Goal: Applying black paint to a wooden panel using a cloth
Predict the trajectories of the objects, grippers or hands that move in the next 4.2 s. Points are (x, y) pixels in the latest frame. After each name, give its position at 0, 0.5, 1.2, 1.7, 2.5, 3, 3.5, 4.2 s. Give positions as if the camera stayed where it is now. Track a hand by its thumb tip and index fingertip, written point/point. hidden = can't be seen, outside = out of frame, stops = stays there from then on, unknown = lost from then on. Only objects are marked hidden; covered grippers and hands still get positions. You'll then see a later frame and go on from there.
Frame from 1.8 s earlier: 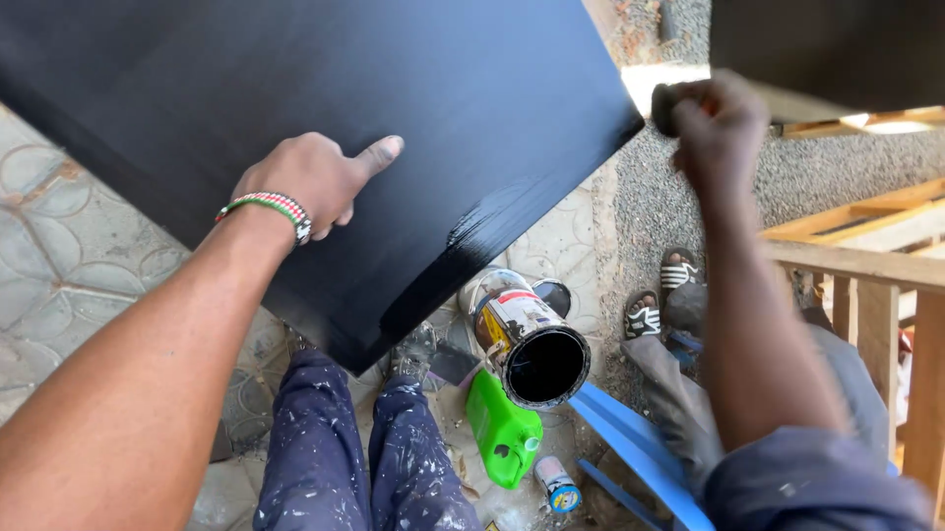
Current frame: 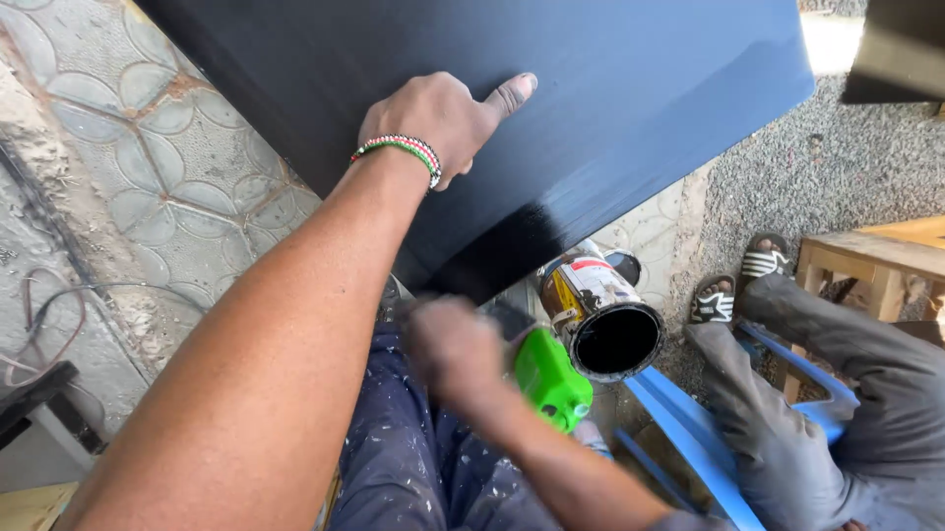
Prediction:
paint-soaked orange cloth: (413, 314) (744, 70) (788, 49) (405, 352) (590, 328) (587, 328) (586, 340) (633, 344)
left hand: (536, 76)/(456, 160) (528, 70)/(455, 165) (522, 69)/(452, 162) (529, 67)/(450, 157) (548, 373)/(548, 365) (566, 355)/(561, 332) (567, 339)/(564, 322) (585, 374)/(591, 368)
right hand: (445, 315)/(442, 300) (755, 79)/(738, 62) (753, 45)/(753, 50) (414, 363)/(418, 350) (604, 318)/(600, 313) (602, 318)/(596, 320) (596, 334)/(598, 329) (639, 324)/(622, 318)

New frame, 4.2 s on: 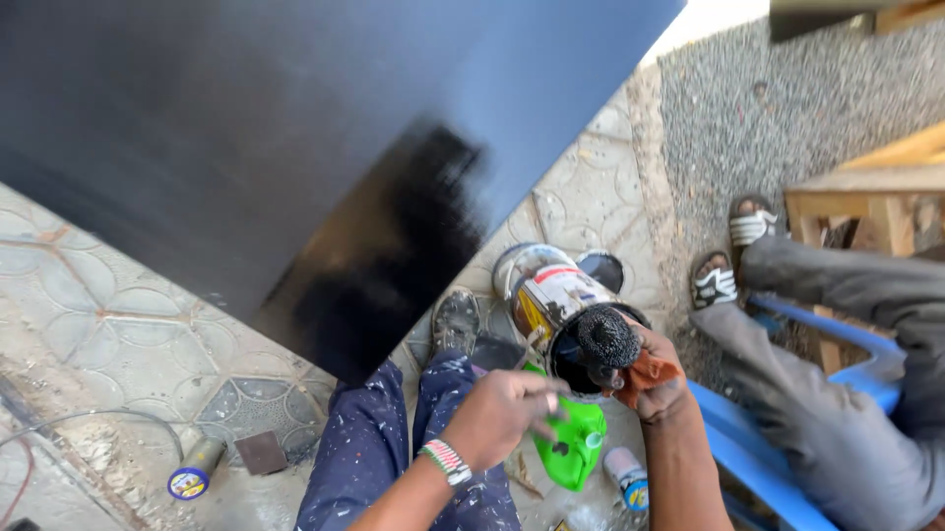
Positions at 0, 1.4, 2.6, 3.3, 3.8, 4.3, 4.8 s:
paint-soaked orange cloth: (617, 350) (470, 92) outside outside (313, 151) (237, 203) (519, 408)
left hand: (554, 400)/(565, 391) outside/(177, 141) outside/(173, 137) outside/(161, 132) outside/(164, 119) outside/(181, 124) (405, 379)/(392, 455)
right hand: (618, 324)/(597, 321) (469, 93)/(466, 83) outside outside (340, 150)/(328, 134) (257, 203)/(260, 212) (523, 402)/(518, 388)

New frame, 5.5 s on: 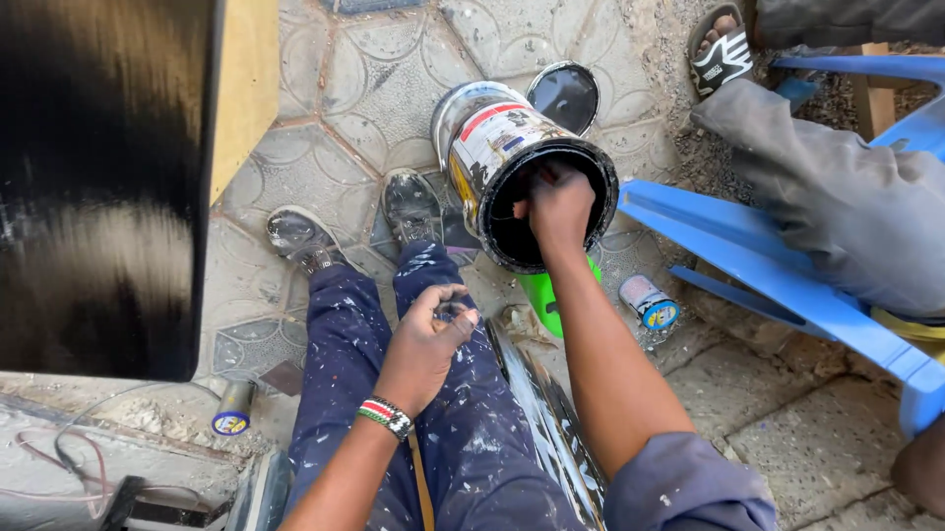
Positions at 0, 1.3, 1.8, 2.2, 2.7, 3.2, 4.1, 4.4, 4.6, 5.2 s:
paint-soaked orange cloth: (532, 195) (530, 226) (555, 231) (478, 199) outside outside outside hidden outside outside
left hand: (474, 315)/(465, 292) (466, 252)/(464, 232) (467, 262)/(468, 240) (240, 320)/(315, 325) unknown
right hand: (540, 178)/(530, 177) (531, 198)/(528, 206) (555, 209)/(572, 220) (484, 150)/(429, 148) outside outside unknown

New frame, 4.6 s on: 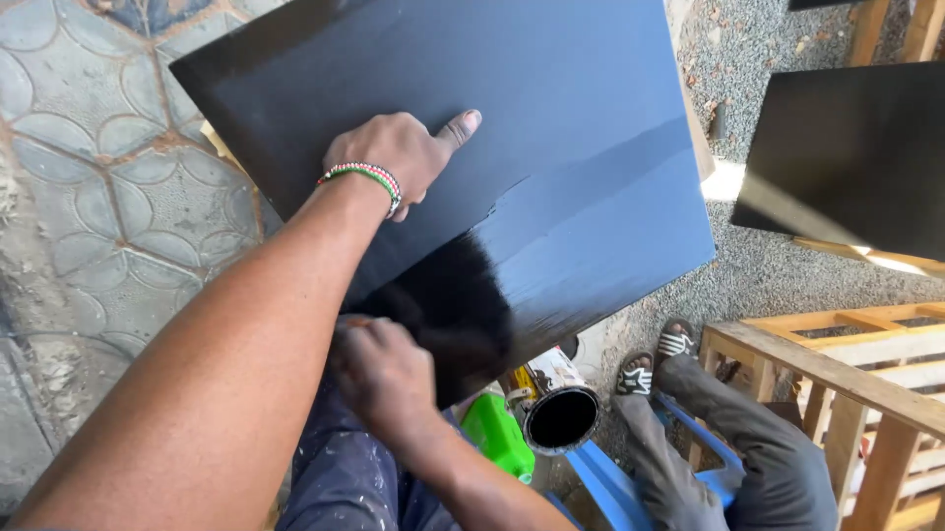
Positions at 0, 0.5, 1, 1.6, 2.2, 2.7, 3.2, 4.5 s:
paint-soaked orange cloth: (349, 327) (489, 246) (704, 133) (665, 138) (552, 182) (265, 345) (664, 116) (564, 438)
left hand: (479, 120)/(412, 202) (481, 122)/(415, 201) (483, 123)/(414, 201) (477, 115)/(412, 199) (471, 111)/(413, 199) (470, 102)/(410, 193) (462, 106)/(402, 193) (512, 483)/(511, 482)
right hand: (363, 349)/(358, 333) (503, 259)/(494, 251) (699, 148)/(686, 142) (664, 138)/(655, 122) (571, 182)/(568, 169) (296, 336)/(302, 321) (669, 90)/(655, 99) (566, 437)/(567, 428)

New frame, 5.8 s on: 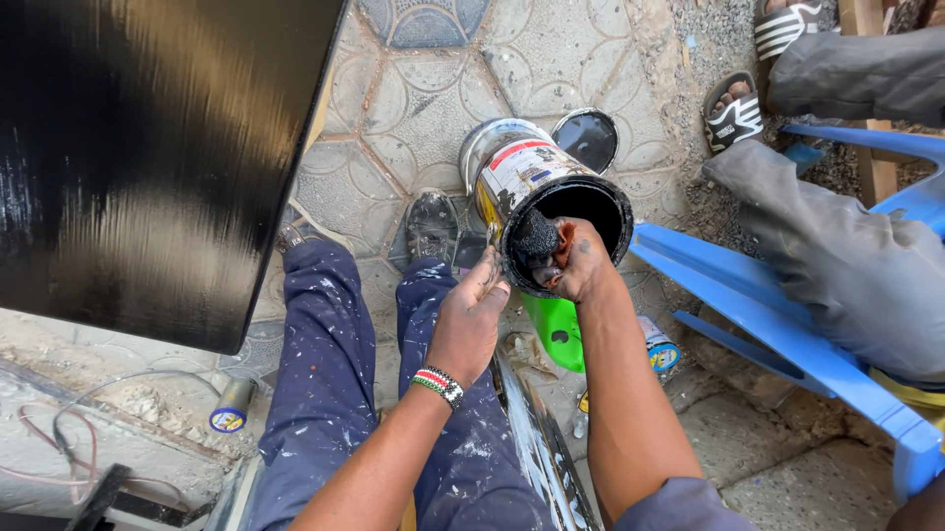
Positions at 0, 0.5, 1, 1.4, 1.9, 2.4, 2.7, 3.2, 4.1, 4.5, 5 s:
paint-soaked orange cloth: (540, 245) (604, 228) outside outside outside hidden outside hidden (552, 253) (554, 226) (557, 229)
black wooden panel: (118, 133) (118, 133) (118, 133) outside outside (155, 151) stops
left hand: (503, 284)/(492, 250) (461, 327)/(478, 309) outside unknown
right hand: (552, 221)/(559, 230) (608, 190)/(563, 202) outside outside outside unknown

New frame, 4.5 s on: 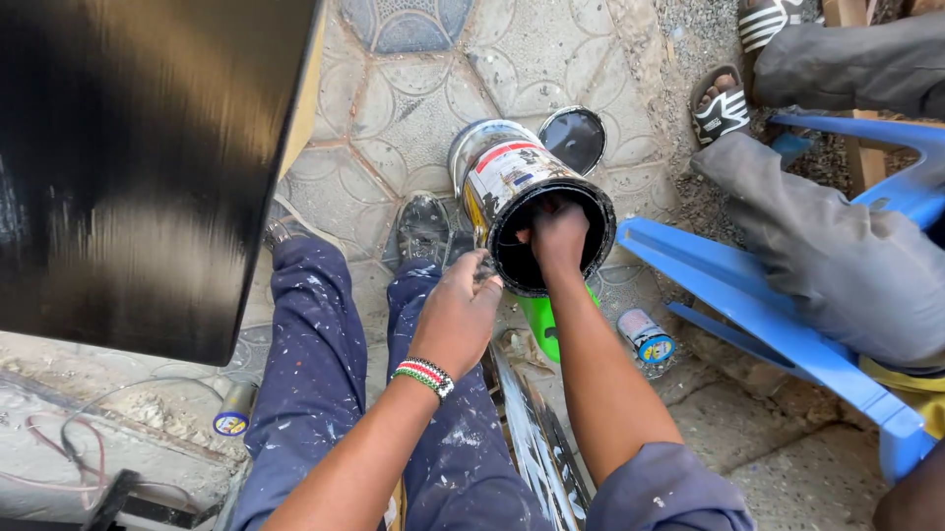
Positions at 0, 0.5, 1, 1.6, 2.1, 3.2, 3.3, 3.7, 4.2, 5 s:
paint-soaked orange cloth: (537, 224) (541, 227) (533, 251) (529, 246) (536, 243) (535, 226) (541, 229) (538, 247) (540, 225) (540, 254)
left hand: (495, 279)/(483, 253) (492, 273)/(471, 241) (479, 257)/(475, 238) (479, 255)/(478, 239) (478, 260)/(478, 248) (462, 269)/(479, 261) (462, 269)/(481, 262) (461, 263)/(481, 252) (460, 262)/(476, 252) (470, 264)/(484, 251)
right hand: (539, 207)/(537, 202) (550, 208)/(541, 213) (536, 231)/(535, 233) (536, 230)/(535, 234) (545, 231)/(542, 238) (546, 213)/(533, 207) (556, 213)/(541, 214) (547, 225)/(543, 231) (543, 209)/(538, 204) (542, 230)/(539, 235)

